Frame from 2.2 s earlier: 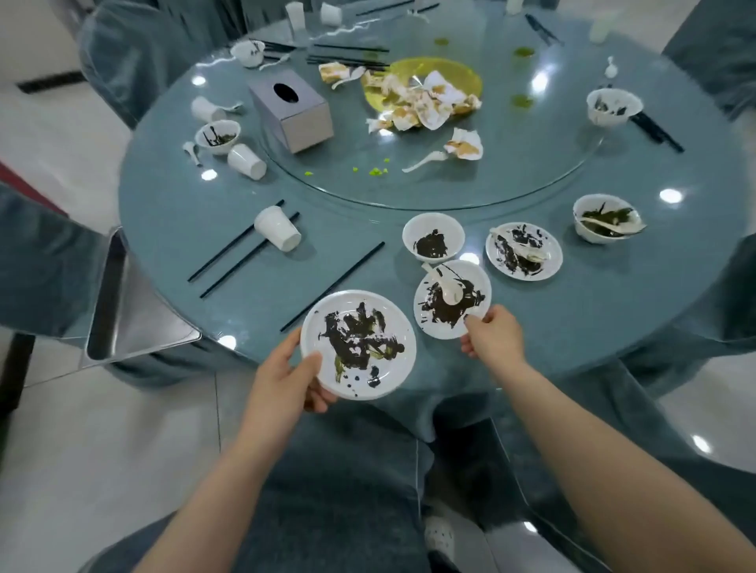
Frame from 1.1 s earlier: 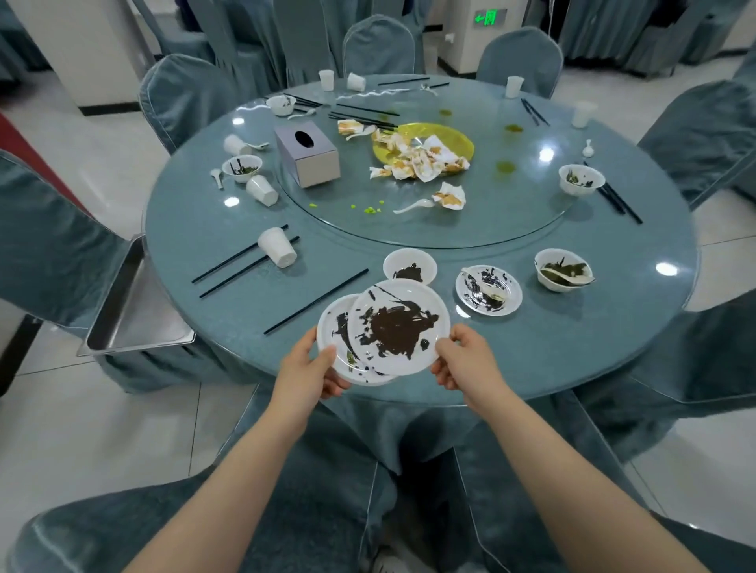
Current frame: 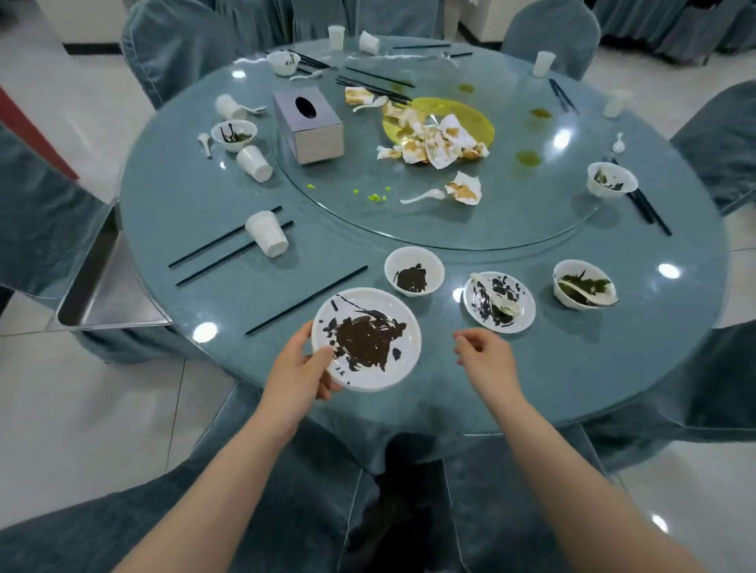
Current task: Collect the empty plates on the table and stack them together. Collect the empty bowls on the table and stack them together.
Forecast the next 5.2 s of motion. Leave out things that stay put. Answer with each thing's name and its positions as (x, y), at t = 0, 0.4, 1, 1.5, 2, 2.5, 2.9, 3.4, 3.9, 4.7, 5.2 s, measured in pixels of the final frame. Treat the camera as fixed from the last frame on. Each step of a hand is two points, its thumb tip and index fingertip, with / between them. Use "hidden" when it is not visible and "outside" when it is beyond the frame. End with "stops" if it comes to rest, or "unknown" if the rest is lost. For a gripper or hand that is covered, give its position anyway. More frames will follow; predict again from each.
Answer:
white plate with brown sauce patch: (366, 338) (364, 306) (353, 303) (351, 309) (384, 300) (377, 296) (366, 303) (307, 322) hidden hidden hidden
white plate with dark smears: (499, 301) (499, 301) (499, 301) (499, 301) (505, 290) (509, 287) (487, 279) (356, 290) (346, 296) (471, 230) (469, 226)
white ceramic spoon: (499, 299) (488, 290) (425, 318) (402, 346) stops
left hand: (328, 350)/(330, 320) (334, 318)/(329, 296) (322, 317)/(325, 293) (321, 320)/(321, 300) (352, 309)/(356, 292) (343, 306)/(347, 287) (331, 312)/(335, 293) (290, 320)/(294, 296) (300, 301)/(298, 276) (335, 268)/(343, 256) (388, 276)/(385, 275)
right hand: (459, 338)/(452, 338) (491, 304)/(496, 300) (430, 330)/(435, 333) (421, 321)/(432, 335) (513, 320)/(518, 332) (519, 310)/(519, 316) (503, 313)/(501, 305) (398, 297)/(398, 292) (377, 321)/(372, 307) (478, 244)/(479, 243) (514, 269)/(511, 263)

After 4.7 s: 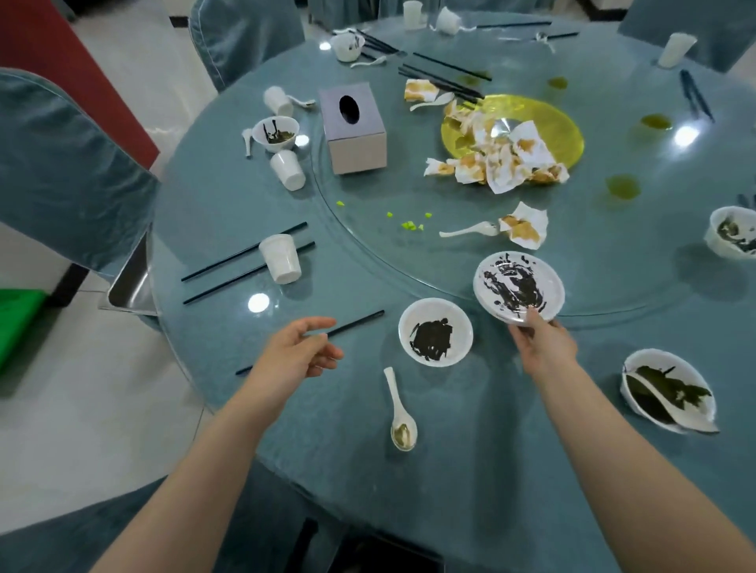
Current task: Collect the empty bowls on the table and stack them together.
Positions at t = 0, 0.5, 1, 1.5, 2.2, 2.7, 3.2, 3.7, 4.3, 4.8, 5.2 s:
white ceramic spoon with green residue: (676, 410) (676, 410) (651, 391) (599, 368) (397, 400) (394, 416) stops
white bowl with dark sauce: (435, 332) (435, 332) (440, 324) (412, 325) (301, 364) (354, 362) (408, 358) (358, 374) (149, 525) outside hidden
white bowl with greens and sauce: (667, 390) (667, 390) (667, 390) (667, 390) (667, 390) (667, 390) (657, 386) (547, 352) (259, 437) (149, 511) (187, 549)
left hand: (322, 335)/(335, 321) (397, 339)/(395, 334) (407, 336)/(414, 327) (380, 342)/(386, 330) (273, 389)/(279, 369) (323, 380)/(330, 364) (375, 371)/(381, 356) (327, 388)/(333, 370) (156, 495)/(154, 474) outside/(59, 536) outside
right hand: (522, 311)/(525, 307) (566, 354)/(563, 344) (660, 402)/(651, 403) (597, 374)/(592, 380) (396, 396)/(399, 402) (484, 395)/(486, 399) (656, 411)/(630, 423) (551, 385)/(546, 403) (276, 474)/(284, 516) (168, 550)/(150, 563) outside/(213, 556)

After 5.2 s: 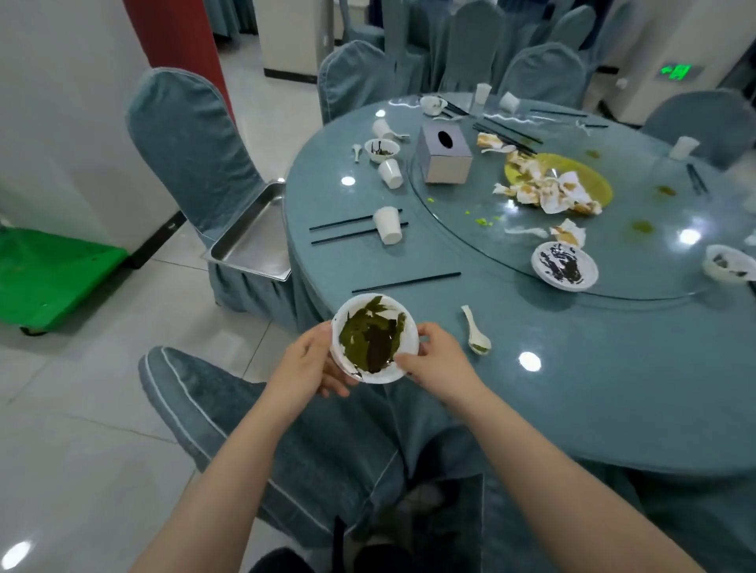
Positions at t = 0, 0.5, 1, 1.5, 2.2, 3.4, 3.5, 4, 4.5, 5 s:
white bowl with greens and sauce: (374, 338) (475, 426) outside outside outside outside outside outside outside outside
left hand: (331, 322)/(352, 330) (435, 419)/(445, 389) outside outside outside outside outside outside outside outside
right hand: (394, 357)/(401, 334) (529, 451)/(520, 451) outside unknown

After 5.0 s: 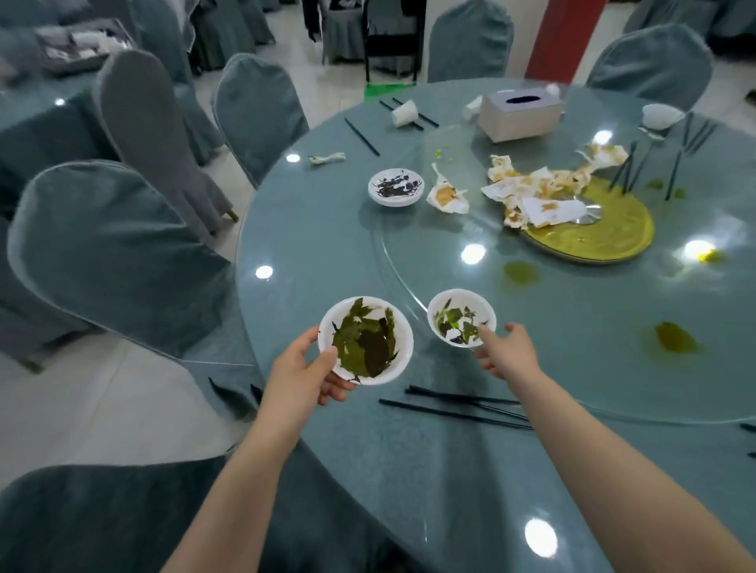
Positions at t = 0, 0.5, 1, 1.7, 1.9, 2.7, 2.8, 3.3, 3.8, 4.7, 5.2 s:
white bowl with greens and sauce: (365, 340) (356, 352) (349, 460) hidden hidden hidden hidden hidden hidden hidden hidden
white bowl with leafy scraps: (461, 318) (436, 299) (386, 415) outside outside hidden hidden hidden hidden outside outside
left hand: (332, 349)/(332, 327) (324, 360)/(318, 334) (330, 423)/(344, 394) outside outside unknown
right hand: (481, 329)/(504, 326) (472, 327)/(461, 305) (435, 432)/(417, 412) outside outside unknown

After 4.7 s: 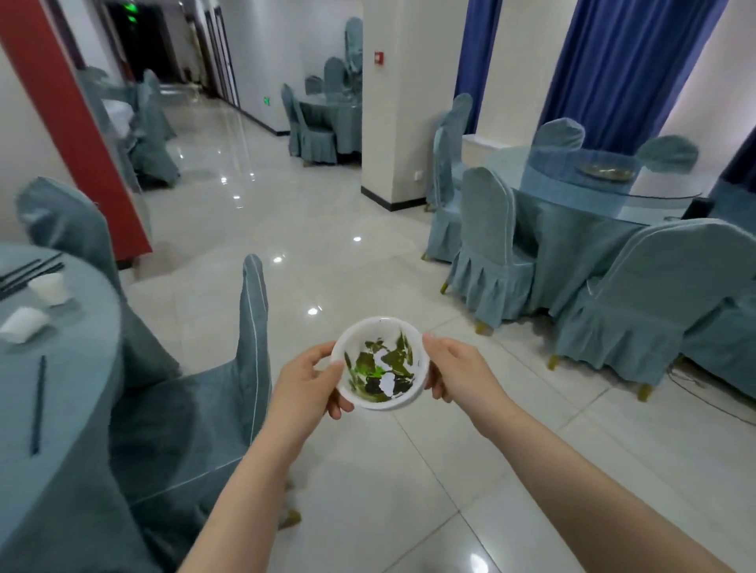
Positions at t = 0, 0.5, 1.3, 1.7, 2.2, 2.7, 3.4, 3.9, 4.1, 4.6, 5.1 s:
white bowl with leafy scraps: (380, 363) (308, 231) (247, 156) (193, 144) (95, 140) (7, 158) outside outside outside outside outside
left hand: (336, 363)/(349, 346) (275, 264)/(278, 251) (226, 180)/(223, 172) (173, 178)/(167, 171) (75, 180)/(64, 178) outside outside outside outside outside outside
right hand: (426, 336)/(417, 367) (332, 241)/(324, 246) (250, 167)/(248, 173) (185, 164)/(183, 167) (88, 165)/(84, 164) outside outside outside outside outside outside

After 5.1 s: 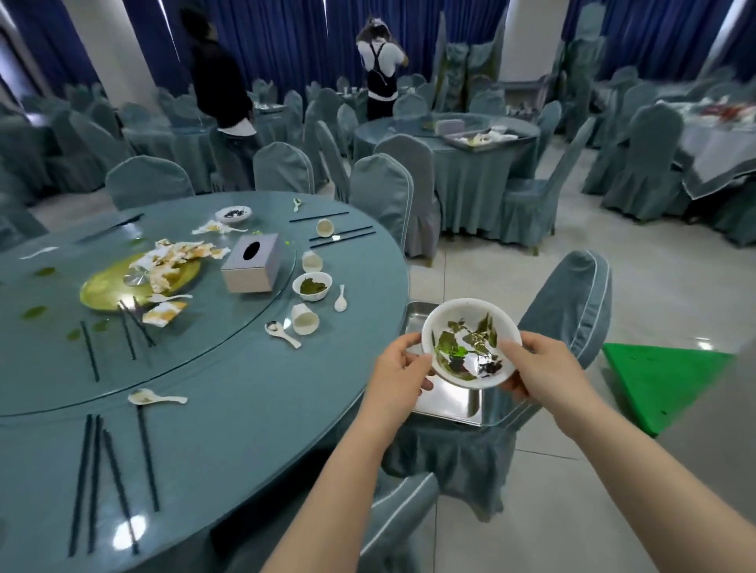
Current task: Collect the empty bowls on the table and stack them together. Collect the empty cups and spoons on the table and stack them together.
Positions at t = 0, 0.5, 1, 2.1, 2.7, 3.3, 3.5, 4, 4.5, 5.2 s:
white bowl with leafy scraps: (471, 343) (465, 272) (420, 263) (311, 271) (316, 267) stops
small white cup: (312, 262) (312, 262) (312, 262) (312, 262) (312, 262) (311, 254) (307, 251) (302, 290) (306, 310) (284, 325)
left hand: (426, 353)/(430, 333) (431, 287)/(431, 276) (387, 286)/(388, 275) (279, 334)/(275, 324) (300, 320)/(292, 315) (299, 318)/(299, 316) (302, 314)/(302, 312) (299, 309)/(301, 311) (322, 309)/(302, 309) (302, 325)/(282, 319)
right hand: (504, 338)/(491, 347) (487, 278)/(480, 287) (436, 269)/(433, 272) (324, 269)/(324, 268) (325, 264)/(327, 255) (321, 249)/(323, 251) (316, 243)/(318, 246) (298, 277)/(299, 279) (301, 296)/(303, 301) (337, 307)/(331, 311)

